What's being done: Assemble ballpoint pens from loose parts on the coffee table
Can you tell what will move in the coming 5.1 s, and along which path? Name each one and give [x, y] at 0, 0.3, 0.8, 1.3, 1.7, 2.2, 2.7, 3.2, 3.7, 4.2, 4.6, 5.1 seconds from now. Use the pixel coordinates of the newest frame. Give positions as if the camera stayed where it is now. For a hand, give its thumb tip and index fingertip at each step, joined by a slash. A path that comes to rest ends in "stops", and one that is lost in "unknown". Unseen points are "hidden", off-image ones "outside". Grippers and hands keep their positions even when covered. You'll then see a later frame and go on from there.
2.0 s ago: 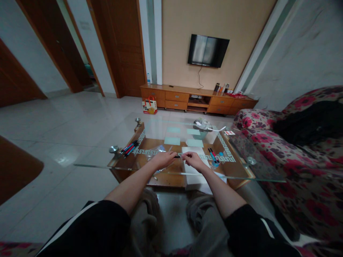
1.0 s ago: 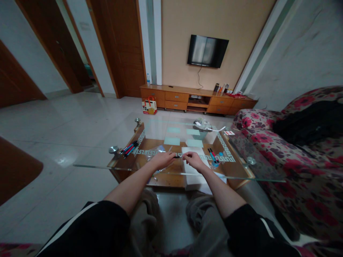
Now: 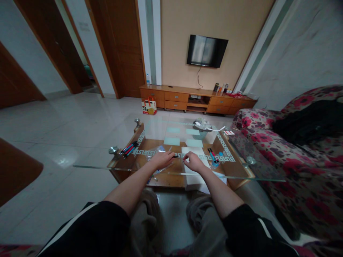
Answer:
right hand: [186, 161]/[184, 160] [186, 162]/[184, 159] [180, 157]/[180, 159] stops

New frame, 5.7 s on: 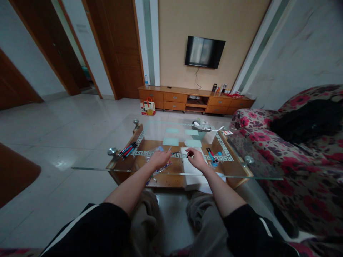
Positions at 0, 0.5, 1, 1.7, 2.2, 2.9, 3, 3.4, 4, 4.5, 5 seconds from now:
right hand: [190, 157]/[186, 152] [187, 162]/[182, 156] [187, 162]/[182, 157] [182, 154]/[181, 157] [180, 155]/[181, 160] [176, 156]/[178, 160] [175, 156]/[177, 160] [173, 159]/[175, 160] [176, 157]/[178, 161] [177, 158]/[178, 156] [179, 156]/[179, 156]

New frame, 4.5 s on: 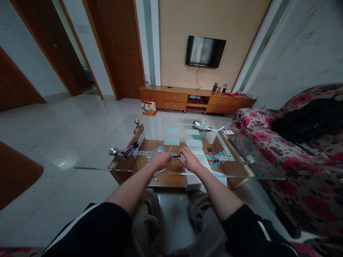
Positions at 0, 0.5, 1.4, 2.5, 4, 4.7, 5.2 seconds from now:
black pen cap: hidden hidden [183, 154] [191, 151] [190, 159] stops
left hand: [171, 159]/[170, 158] [174, 159]/[171, 157] [175, 158]/[173, 157] [172, 159]/[177, 152] [172, 157]/[174, 153] [172, 158]/[174, 154] [172, 160]/[176, 155]
right hand: [178, 158]/[179, 156] [180, 156]/[180, 156] [182, 156]/[182, 155] [186, 150]/[186, 151] [192, 162]/[189, 159] [197, 160]/[190, 154] [184, 156]/[183, 152]

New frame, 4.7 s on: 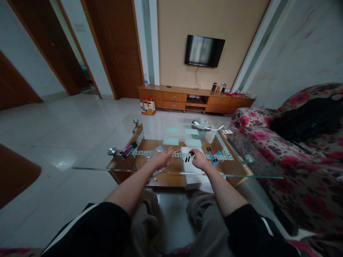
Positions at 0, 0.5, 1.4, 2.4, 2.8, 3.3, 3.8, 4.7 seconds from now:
right hand: [196, 160]/[189, 154] [183, 155]/[182, 151] [184, 155]/[182, 154] [192, 159]/[192, 159] [193, 153]/[193, 154] [186, 151]/[185, 150] [185, 154]/[184, 154] [194, 155]/[193, 157]

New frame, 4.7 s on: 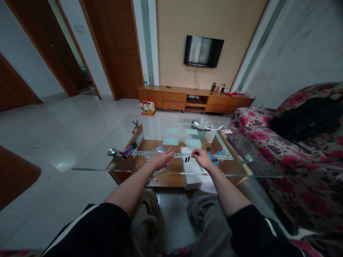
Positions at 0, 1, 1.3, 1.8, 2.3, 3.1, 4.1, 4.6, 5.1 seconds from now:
pen with blue grip: hidden hidden hidden hidden [172, 145] [171, 151] [170, 154] stops
left hand: [171, 160]/[174, 154] [170, 159]/[173, 155] [172, 155]/[176, 150] [180, 149]/[184, 148] [176, 147]/[180, 141] [172, 154]/[172, 148] [167, 153]/[168, 150] [172, 156]/[174, 153] [172, 158]/[175, 153]
right hand: [193, 155]/[192, 157] [194, 160]/[193, 160] [197, 142]/[196, 143] [186, 147]/[185, 147] [191, 150]/[192, 144] [196, 157]/[193, 154] [200, 153]/[198, 154] [200, 155]/[197, 154] [196, 158]/[193, 156]

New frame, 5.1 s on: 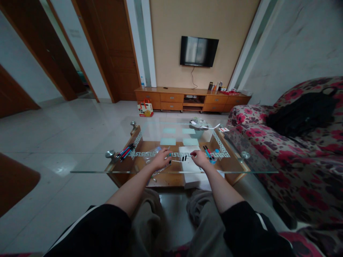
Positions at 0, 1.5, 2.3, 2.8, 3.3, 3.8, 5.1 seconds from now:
pen with blue grip: [167, 155] [166, 153] [176, 151] [179, 151] [181, 152] [179, 152] [171, 148]
left hand: [170, 157]/[173, 153] [166, 156]/[170, 148] [178, 154]/[179, 147] [180, 155]/[182, 148] [182, 156]/[184, 149] [179, 156]/[181, 149] [172, 151]/[173, 146]
right hand: [193, 157]/[191, 155] [194, 154]/[192, 153] [185, 147]/[185, 146] [182, 149]/[181, 149] [186, 149]/[184, 150] [183, 149]/[181, 149] [201, 150]/[200, 145]

